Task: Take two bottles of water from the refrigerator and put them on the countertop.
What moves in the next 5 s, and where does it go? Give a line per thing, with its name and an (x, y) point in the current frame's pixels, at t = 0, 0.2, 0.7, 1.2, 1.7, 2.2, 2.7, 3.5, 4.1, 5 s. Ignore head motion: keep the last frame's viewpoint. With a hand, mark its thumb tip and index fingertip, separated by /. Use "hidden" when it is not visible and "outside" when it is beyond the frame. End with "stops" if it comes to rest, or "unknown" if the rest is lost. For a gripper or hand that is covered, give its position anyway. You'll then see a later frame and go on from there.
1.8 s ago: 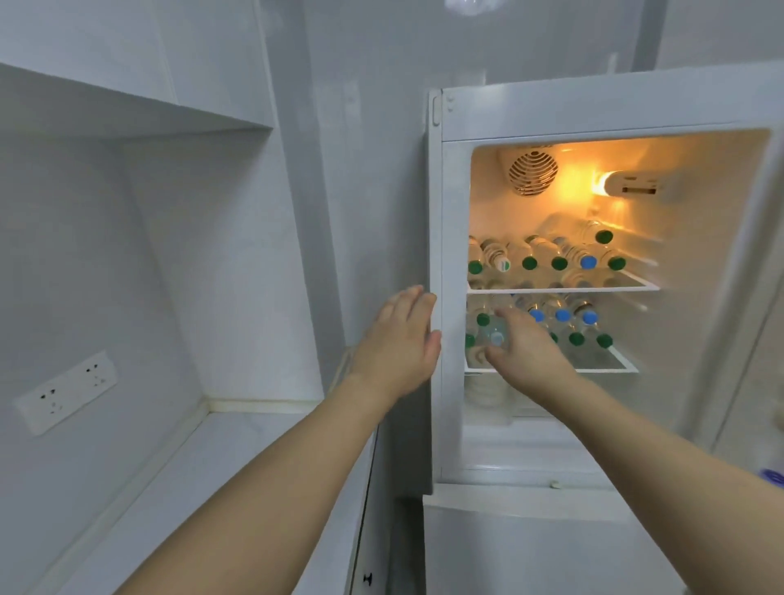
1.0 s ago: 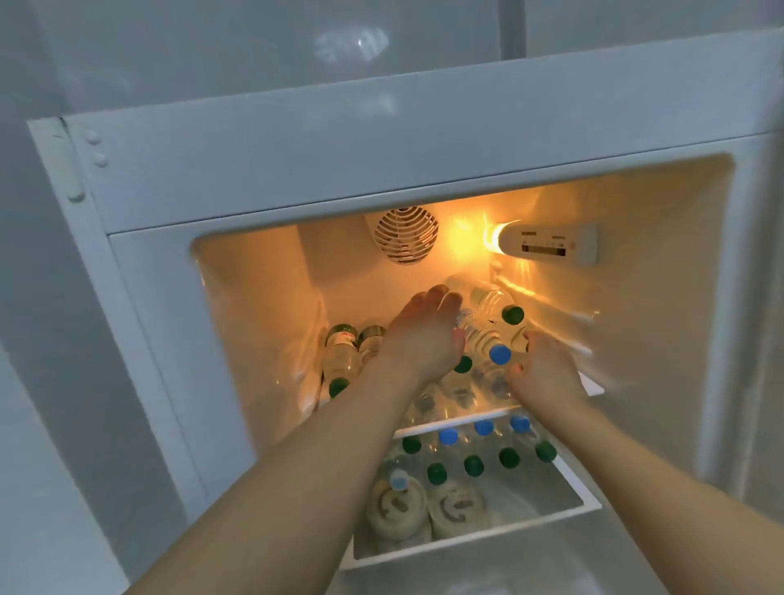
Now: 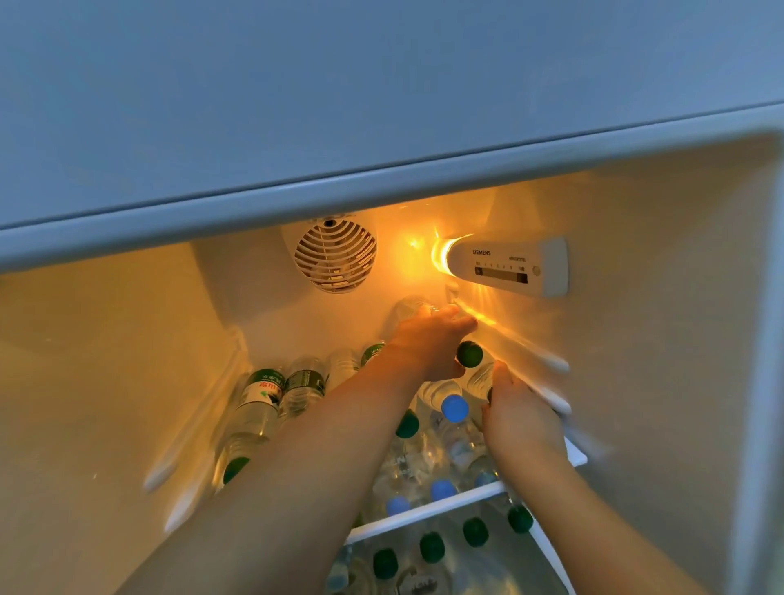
clear ribbed bottle with green cap: (435, 326) (430, 326) (421, 363) (355, 415) outside hidden hidden hidden hidden hidden
green-capped bottle with white and green label: (483, 377) (482, 375) (503, 378) (506, 411) outside hidden hidden hidden hidden hidden
left hand: (459, 367)/(471, 327) (460, 362)/(469, 329) (465, 386)/(471, 342) (369, 365)/(354, 326) unknown
right hand: (503, 392)/(498, 372) (494, 385)/(496, 368) (492, 356)/(503, 350) (499, 330)/(521, 308) outside unknown

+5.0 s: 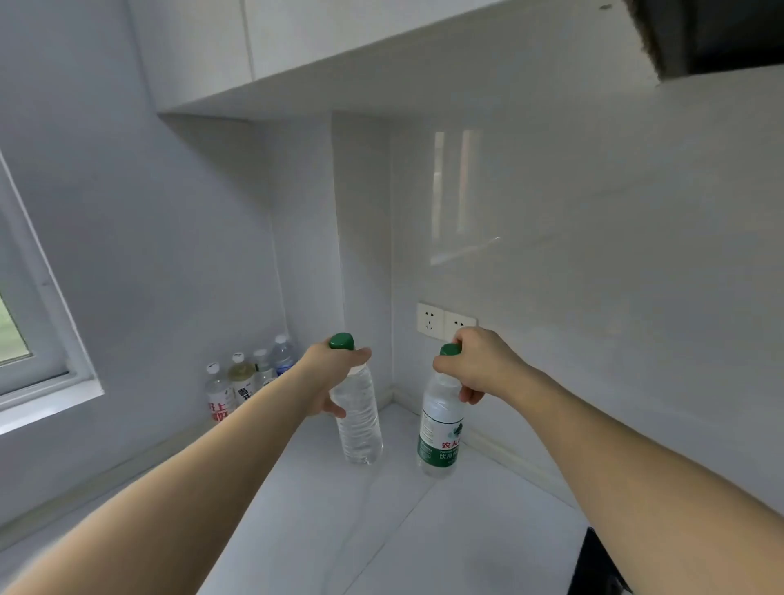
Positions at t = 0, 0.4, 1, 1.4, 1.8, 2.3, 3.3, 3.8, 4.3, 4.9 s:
clear ribbed bottle with green cap: (355, 409) (250, 381) (141, 394) (129, 402) (133, 402) (141, 399) (167, 415) hidden hidden hidden
green-capped bottle with white and green label: (441, 417) (338, 395) (222, 404) (195, 411) (191, 415) (190, 415) (190, 415) hidden hidden hidden
left hand: (373, 355)/(348, 353) (279, 349)/(272, 352) (166, 380)/(161, 383) (151, 397)/(148, 397) (160, 402)/(156, 400) (168, 401)/(151, 403) (365, 421)/(372, 403) (574, 553)/(590, 514) unknown
right hand: (440, 361)/(454, 361) (334, 355)/(344, 355) (212, 376)/(217, 373) (189, 387)/(194, 382) (179, 390)/(185, 383) (201, 405)/(212, 383) (407, 434)/(427, 408) outside unknown

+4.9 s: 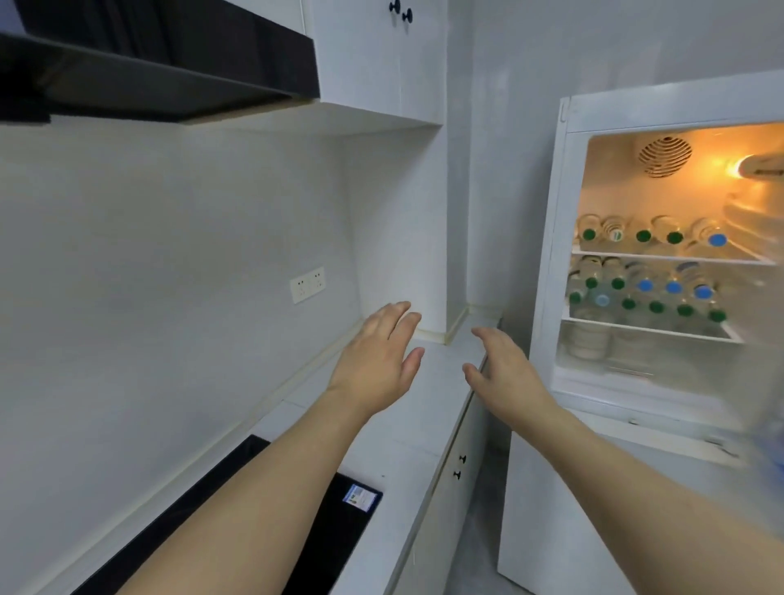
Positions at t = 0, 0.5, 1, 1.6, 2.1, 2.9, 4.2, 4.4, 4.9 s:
green-capped bottle with white and green label: (666, 229) (666, 229) (666, 229) (666, 229) (666, 229) (694, 174) (535, 215) (474, 263) (357, 388)
blue-capped bottle with blue label: (708, 232) (708, 232) (708, 232) (708, 232) (708, 232) (715, 225) (575, 265) (514, 296) (408, 356)
left hand: (417, 345)/(414, 314) (456, 273)/(455, 251) (573, 243)/(573, 224) (669, 229)/(675, 209) (670, 232)/(683, 217) (676, 238)/(688, 224) (526, 223)/(519, 222) (467, 256)/(460, 256) (353, 352)/(341, 350)
right hand: (464, 360)/(472, 325) (497, 291)/(507, 265) (601, 244)/(609, 223) (698, 230)/(718, 217) (699, 240)/(727, 228) (720, 220)/(736, 218) (574, 209)/(590, 218) (518, 243)/(533, 252) (401, 316)/(411, 320)

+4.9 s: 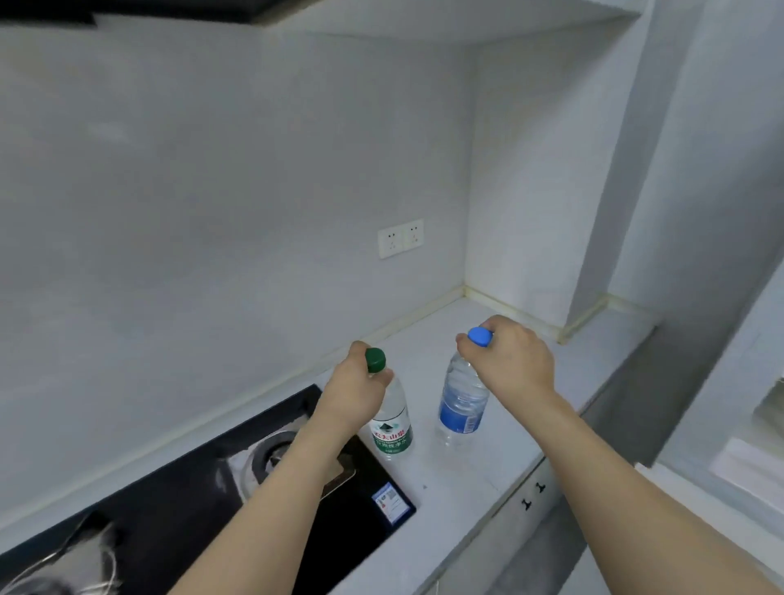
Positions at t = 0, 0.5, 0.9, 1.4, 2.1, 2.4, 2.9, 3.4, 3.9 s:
green-capped bottle with white and green label: (387, 410) (165, 504) outside outside hidden hidden hidden hidden hidden
blue-capped bottle with blue label: (464, 390) (263, 451) outside outside outside hidden hidden hidden hidden
left hand: (387, 366)/(375, 357) (137, 453)/(121, 441) outside outside unknown
right hand: (466, 332)/(481, 339) (241, 388)/(263, 389) outside outside outside unknown

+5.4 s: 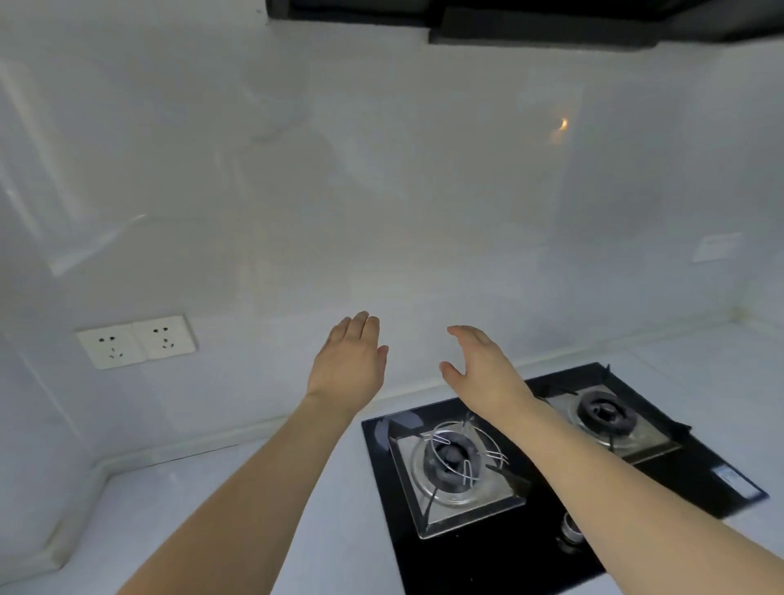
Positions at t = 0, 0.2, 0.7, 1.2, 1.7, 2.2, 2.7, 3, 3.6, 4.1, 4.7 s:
left hand: (381, 341)/(372, 311) (511, 353)/(497, 319) outside outside outside outside outside outside outside outside outside
right hand: (443, 359)/(450, 324) (582, 378)/(585, 339) outside outside outside outside outside outside outside unknown

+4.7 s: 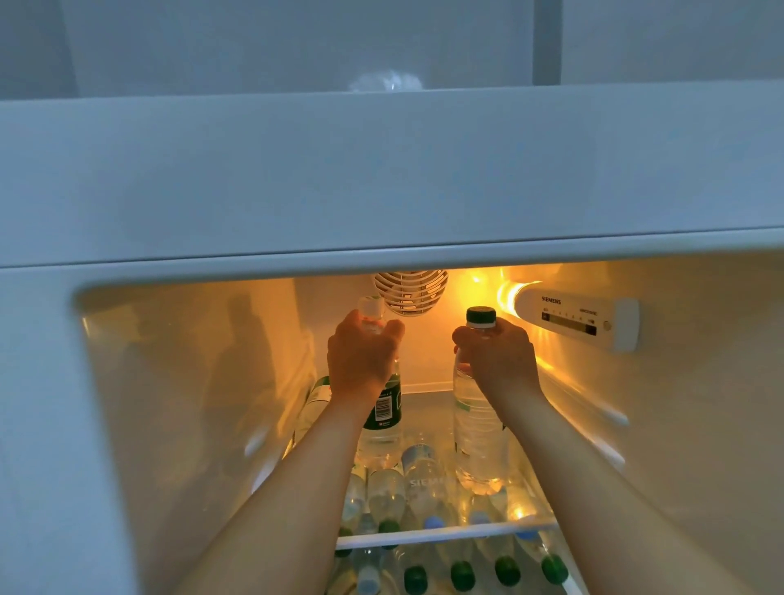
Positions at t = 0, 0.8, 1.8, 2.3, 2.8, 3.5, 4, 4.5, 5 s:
white-capped bottle with dark green label: (381, 383) outside hidden hidden hidden hidden hidden hidden hidden
clear bottle with green cap and white neck ring: (480, 405) outside hidden hidden hidden hidden hidden hidden hidden
left hand: (394, 318)/(380, 321) (200, 503)/(181, 533) unknown
right hand: (457, 326)/(460, 333) (449, 469)/(451, 503) unknown

